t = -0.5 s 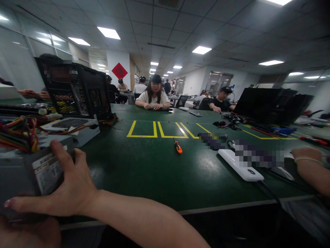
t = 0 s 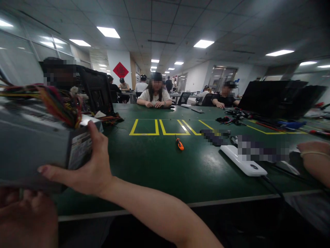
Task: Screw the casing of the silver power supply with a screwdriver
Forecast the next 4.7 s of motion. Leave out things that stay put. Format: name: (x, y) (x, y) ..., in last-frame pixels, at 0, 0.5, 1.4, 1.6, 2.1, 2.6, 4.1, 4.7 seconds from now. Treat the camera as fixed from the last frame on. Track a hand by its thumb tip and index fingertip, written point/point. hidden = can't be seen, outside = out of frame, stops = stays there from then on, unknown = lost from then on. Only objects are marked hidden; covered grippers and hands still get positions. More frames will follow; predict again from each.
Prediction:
silver power supply: (41, 146) (144, 132) (160, 132) (160, 136) (163, 140) (165, 114) (164, 138) (164, 138)

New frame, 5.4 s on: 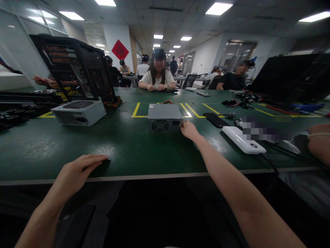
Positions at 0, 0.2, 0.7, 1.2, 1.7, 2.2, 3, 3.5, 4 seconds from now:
black smartphone: (216, 120) (216, 120) (216, 120) (216, 120) (216, 120) (215, 119) (204, 114) (211, 114) (208, 114)
left hand: (99, 162)/(106, 158) (102, 162)/(108, 160) (153, 142)/(158, 143) (169, 134)/(173, 135) stops
right hand: (183, 127)/(180, 125) (183, 127)/(180, 126) (183, 126)/(180, 124) (192, 117)/(188, 114) (193, 120)/(195, 118) (218, 116)/(225, 110) (208, 125)/(213, 111) (211, 123)/(218, 109) (212, 124)/(213, 108)

